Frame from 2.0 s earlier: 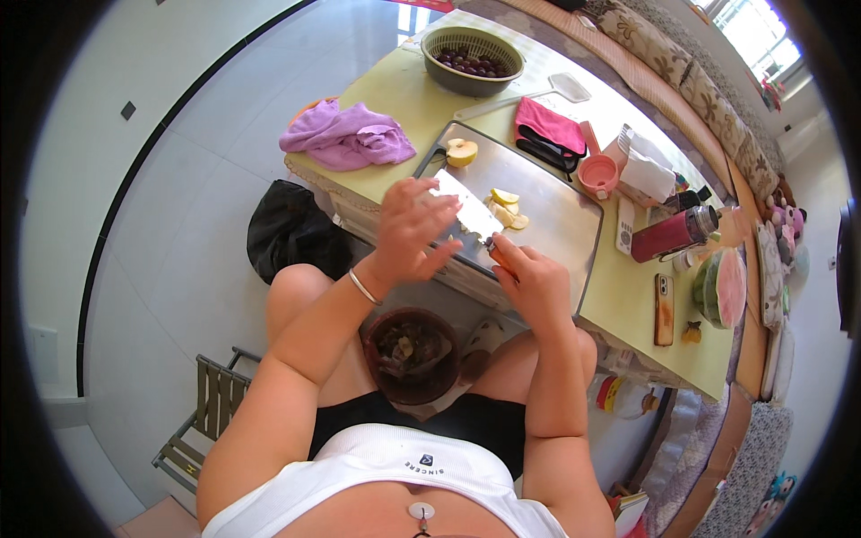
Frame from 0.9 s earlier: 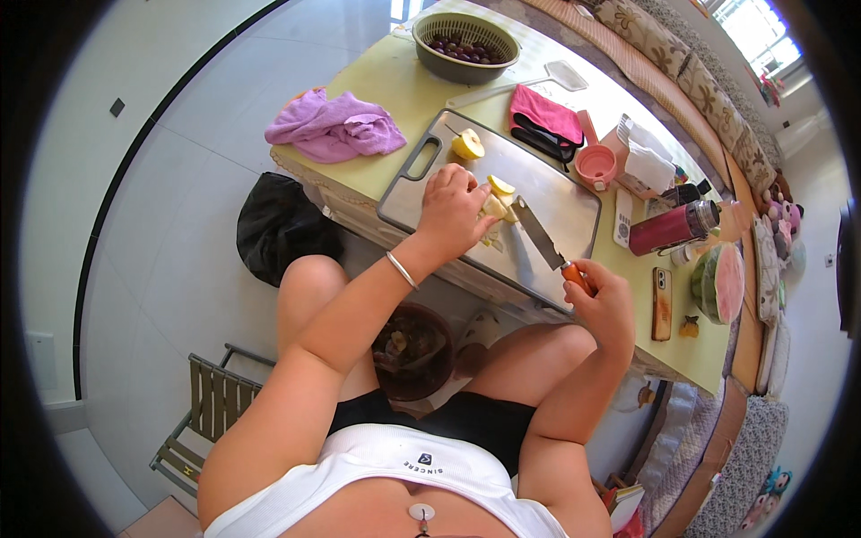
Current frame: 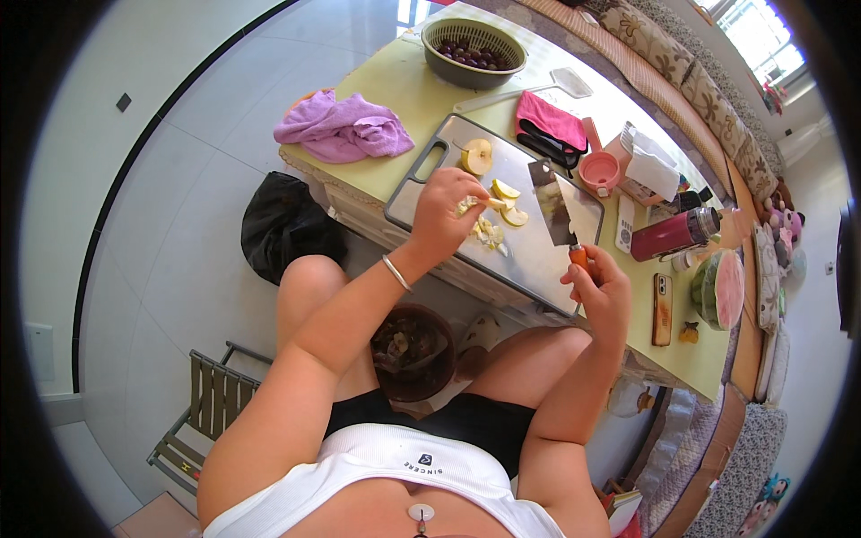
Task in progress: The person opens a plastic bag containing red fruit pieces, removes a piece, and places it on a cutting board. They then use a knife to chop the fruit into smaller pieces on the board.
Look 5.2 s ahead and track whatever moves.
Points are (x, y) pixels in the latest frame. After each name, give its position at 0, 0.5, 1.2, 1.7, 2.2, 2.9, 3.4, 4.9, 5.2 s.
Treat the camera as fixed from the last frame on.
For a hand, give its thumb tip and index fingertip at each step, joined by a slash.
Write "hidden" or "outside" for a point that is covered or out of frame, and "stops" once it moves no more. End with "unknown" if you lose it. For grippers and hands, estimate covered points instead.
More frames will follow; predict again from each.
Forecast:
cleaver with orange handle: (557, 215) (472, 228) (479, 223) (471, 216) (471, 219) (470, 220) (470, 216) (481, 207) (482, 205)
pear slice: (492, 203) (433, 172) (457, 223) (456, 223) (458, 226) (458, 227) (455, 226) (456, 214) (458, 215)
left hand: (481, 204)/(481, 195) (423, 179)/(419, 172) (453, 230)/(455, 224) (453, 229)/(455, 222) (453, 230)/(455, 223) (452, 228)/(453, 223) (450, 225)/(450, 220) (454, 221)/(453, 208) (451, 222)/(449, 213)
right hand: (571, 267)/(572, 249) (501, 267)/(497, 257) (497, 268)/(503, 246) (488, 259)/(494, 239) (491, 265)/(497, 248) (489, 268)/(493, 248) (490, 265)/(493, 247) (498, 257)/(504, 236) (496, 257)/(502, 235)

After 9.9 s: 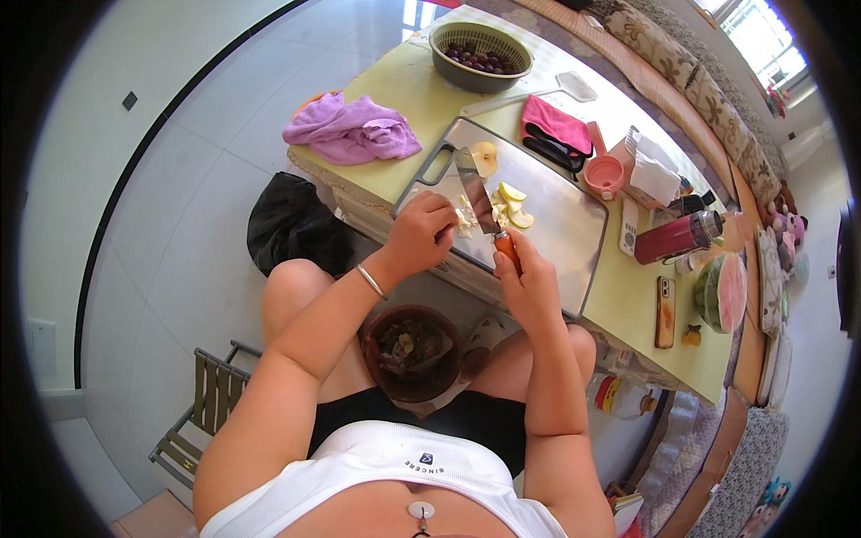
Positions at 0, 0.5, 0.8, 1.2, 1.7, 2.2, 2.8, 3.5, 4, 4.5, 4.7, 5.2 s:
cleaver with orange handle: (482, 203) (468, 219) (479, 210) (475, 210) (464, 223) (486, 206) (486, 202) (474, 212) (468, 212) (493, 202) (485, 211) (496, 201)
left hand: (448, 227)/(453, 222) (449, 226)/(451, 223) (448, 226)/(451, 222) (449, 225)/(450, 222) (448, 226)/(449, 223) (449, 217)/(448, 212) (444, 208)/(438, 201) (444, 209)/(434, 204) (445, 208)/(434, 204) (449, 204)/(440, 199) (437, 200)/(436, 189) (437, 210)/(443, 198)
right hand: (493, 257)/(500, 236) (485, 259)/(492, 241) (490, 257)/(498, 237) (490, 258)/(497, 238) (484, 264)/(491, 244) (499, 254)/(506, 235) (504, 249)/(500, 234) (500, 252)/(493, 246) (492, 260)/(487, 248) (505, 253)/(507, 236) (501, 261)/(508, 237) (510, 257)/(517, 232)

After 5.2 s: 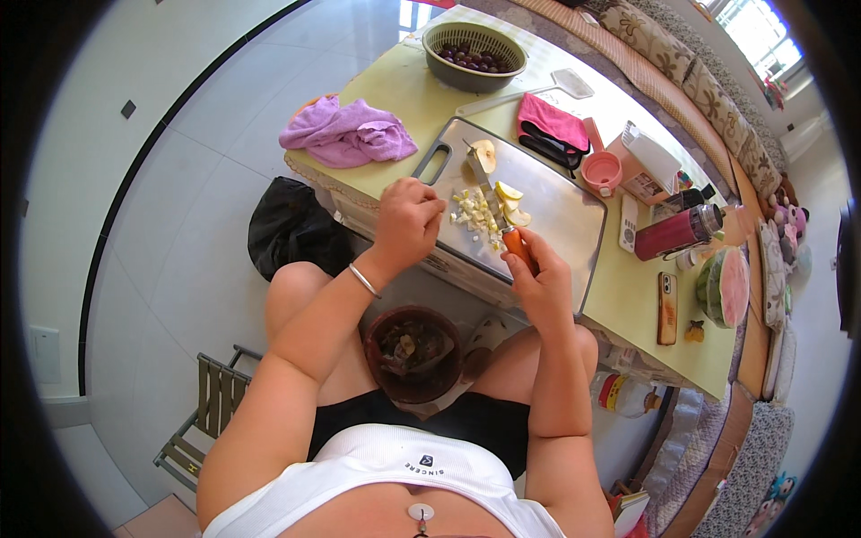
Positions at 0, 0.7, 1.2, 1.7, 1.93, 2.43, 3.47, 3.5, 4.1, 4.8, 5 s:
cleaver with orange handle: (492, 200) (485, 203) (473, 211) (472, 212) (490, 203) (492, 206) (477, 212) (476, 211) (478, 213) (453, 220) (478, 214)
left hand: (434, 211)/(440, 199) (445, 205)/(449, 199) (449, 209)/(452, 203) (449, 208)/(452, 202) (449, 210)/(450, 203) (447, 214)/(451, 202) (450, 221)/(450, 202) (450, 221)/(450, 202) (450, 221)/(449, 200) (413, 199)/(414, 194) (429, 207)/(430, 204)
right hand: (508, 257)/(515, 231) (502, 258)/(509, 233) (492, 262)/(496, 239) (492, 256)/(496, 235) (507, 260)/(512, 234) (510, 259)/(513, 237) (496, 256)/(501, 235) (496, 256)/(501, 235) (499, 259)/(504, 235) (480, 266)/(484, 243) (500, 260)/(505, 239)

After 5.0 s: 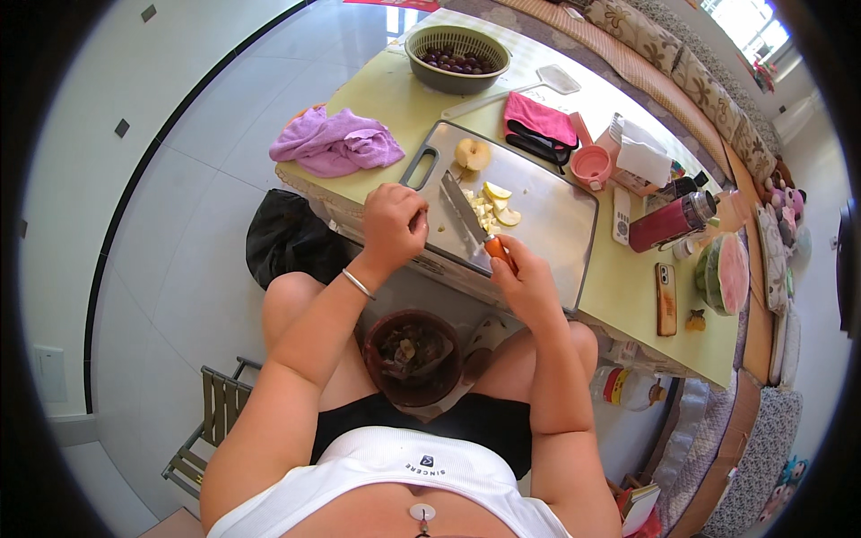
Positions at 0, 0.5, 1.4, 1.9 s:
cleaver with orange handle: (468, 215) (497, 214) (469, 212) (463, 210)
left hand: (419, 212)/(420, 208) (427, 216)/(429, 210) (427, 212)/(429, 209) (436, 225)/(433, 216)
right hand: (492, 260)/(497, 238) (517, 260)/(522, 239) (491, 258)/(495, 235) (488, 259)/(493, 235)

